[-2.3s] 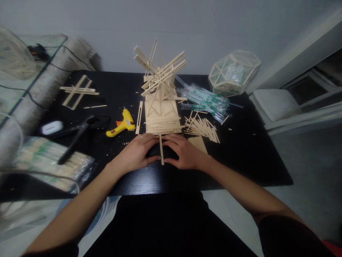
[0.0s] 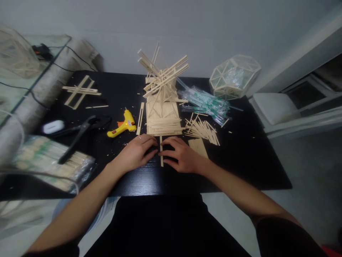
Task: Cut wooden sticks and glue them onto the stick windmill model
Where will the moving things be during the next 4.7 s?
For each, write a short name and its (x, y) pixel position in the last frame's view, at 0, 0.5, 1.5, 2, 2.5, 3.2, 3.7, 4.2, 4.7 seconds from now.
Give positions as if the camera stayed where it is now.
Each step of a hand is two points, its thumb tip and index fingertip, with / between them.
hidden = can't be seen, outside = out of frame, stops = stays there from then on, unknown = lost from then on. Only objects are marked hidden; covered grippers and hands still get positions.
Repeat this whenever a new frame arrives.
short wooden stick strip: (161, 151) (167, 161) (167, 160) (175, 148) (179, 144) (174, 146) stops
black cutting shears: (79, 134) (79, 134) (80, 129) (81, 127) (109, 125) (161, 128) (156, 122) (159, 125) (160, 125)
right hand: (165, 159)/(159, 156) (163, 162)/(166, 161) (169, 161)/(165, 162) (171, 146)/(170, 142) (173, 140)/(173, 138) (170, 146)/(169, 145) (173, 146)/(171, 148) (172, 146)/(171, 146) (169, 145)/(169, 145)

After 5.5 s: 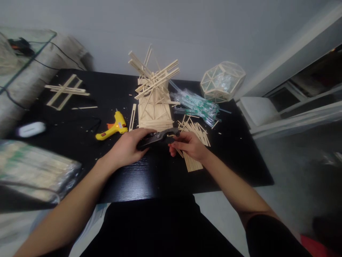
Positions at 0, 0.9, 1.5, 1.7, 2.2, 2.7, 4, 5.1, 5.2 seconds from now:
left hand: (146, 145)/(157, 132) (149, 147)/(153, 142) (146, 146)/(150, 144) (144, 147)/(149, 144) (148, 146)/(152, 141) (148, 145)/(150, 142) (149, 145)/(149, 143) (146, 146)/(152, 139) (147, 146)/(154, 139)
right hand: (171, 145)/(170, 145) (172, 145)/(171, 146) (172, 144)/(170, 146) (172, 144)/(170, 146) (171, 144)/(170, 145) (170, 141)/(170, 143) (171, 138)/(171, 139) (171, 143)/(172, 145) (172, 146)/(171, 148)

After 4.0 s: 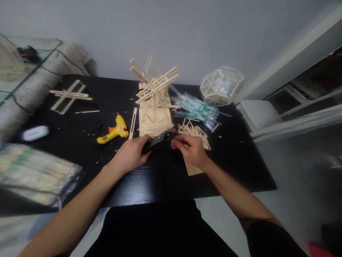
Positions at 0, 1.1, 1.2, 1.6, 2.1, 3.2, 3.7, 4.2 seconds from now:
short wooden stick strip: (179, 143) (178, 148) (179, 152) (179, 159) (180, 162) (177, 150) (177, 148) (175, 138)
black cutting shears: (158, 140) (158, 142) (159, 143) (159, 149) (159, 148) (158, 140) (147, 130) (156, 138)
left hand: (150, 149)/(150, 146) (147, 149)/(153, 142) (148, 150)/(155, 142) (147, 153)/(156, 147) (147, 153)/(151, 151) (149, 149)/(148, 150) (145, 139)/(140, 142) (144, 146)/(147, 136)
right hand: (172, 141)/(171, 142) (171, 147)/(172, 148) (172, 149)/(172, 151) (175, 158)/(174, 160) (174, 156)/(173, 160) (171, 146)/(170, 148) (169, 144)/(170, 146) (174, 141)/(171, 142)

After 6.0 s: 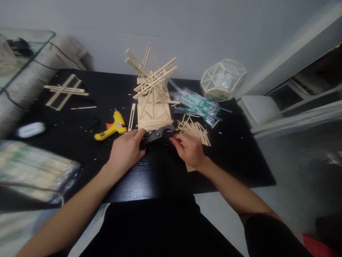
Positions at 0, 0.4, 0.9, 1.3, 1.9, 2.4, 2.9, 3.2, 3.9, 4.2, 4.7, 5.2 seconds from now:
short wooden stick strip: (173, 134) (173, 134) (172, 133) (172, 135) (174, 136) (172, 135) (172, 135) (172, 135) (173, 141) (169, 147) (166, 143) (160, 153)
black cutting shears: (155, 135) (155, 135) (155, 135) (155, 136) (155, 135) (155, 136) (155, 135) (155, 135) (123, 115) (77, 122) (65, 127) (64, 133)
left hand: (143, 143)/(144, 136) (143, 142)/(146, 134) (144, 142)/(147, 132) (142, 142)/(147, 131) (141, 142)/(143, 136) (142, 142)/(146, 132) (143, 142)/(146, 131) (142, 142)/(145, 131) (127, 126)/(119, 121) (89, 130)/(68, 128) (76, 132)/(50, 132) unknown
right hand: (172, 138)/(171, 142) (174, 138)/(170, 140) (174, 137)/(170, 139) (174, 137)/(170, 140) (173, 137)/(171, 141) (174, 136)/(171, 140) (174, 136)/(170, 138) (174, 136)/(171, 139) (167, 140)/(168, 142) (165, 146)/(164, 143) (166, 146)/(168, 142) (164, 158)/(159, 154)

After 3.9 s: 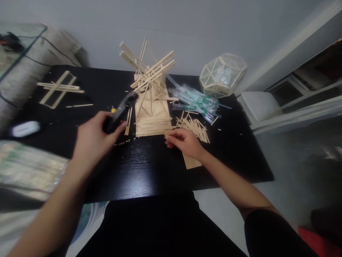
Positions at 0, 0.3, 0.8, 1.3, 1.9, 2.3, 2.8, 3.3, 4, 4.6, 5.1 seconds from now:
short wooden stick strip: (172, 138) (168, 145) (164, 141) (158, 150) (162, 156) (163, 157) (159, 154) (158, 153) stops
black cutting shears: (120, 113) (72, 121) (60, 125) (60, 131) (60, 139) stops
yellow hot glue gun: (113, 114) (113, 114) (113, 114) (113, 114) (113, 124) (114, 122) (108, 114) (126, 124) (137, 128) (134, 131) (132, 133)
left hand: (125, 124)/(116, 118) (86, 128)/(64, 126) (72, 130)/(46, 130) unknown
right hand: (165, 138)/(166, 140) (163, 144)/(162, 141) (165, 143)/(166, 140) (162, 155)/(158, 152) (160, 157)/(160, 155) (163, 157)/(161, 149) (160, 154)/(156, 146) (157, 158)/(155, 147) (156, 155)/(154, 144) (158, 167)/(154, 149) (158, 166)/(153, 155)

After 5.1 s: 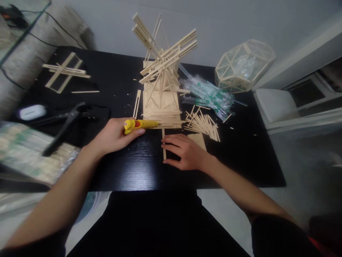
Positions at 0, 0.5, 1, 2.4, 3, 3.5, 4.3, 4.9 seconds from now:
yellow hot glue gun: (139, 125) (143, 129) (144, 130) stops
left hand: (143, 131)/(137, 134) (146, 136)/(138, 138) (147, 136)/(142, 138) (147, 137)/(145, 137) (147, 136)/(139, 139) (149, 137)/(140, 139) (149, 136)/(140, 138) (148, 138)/(143, 140)

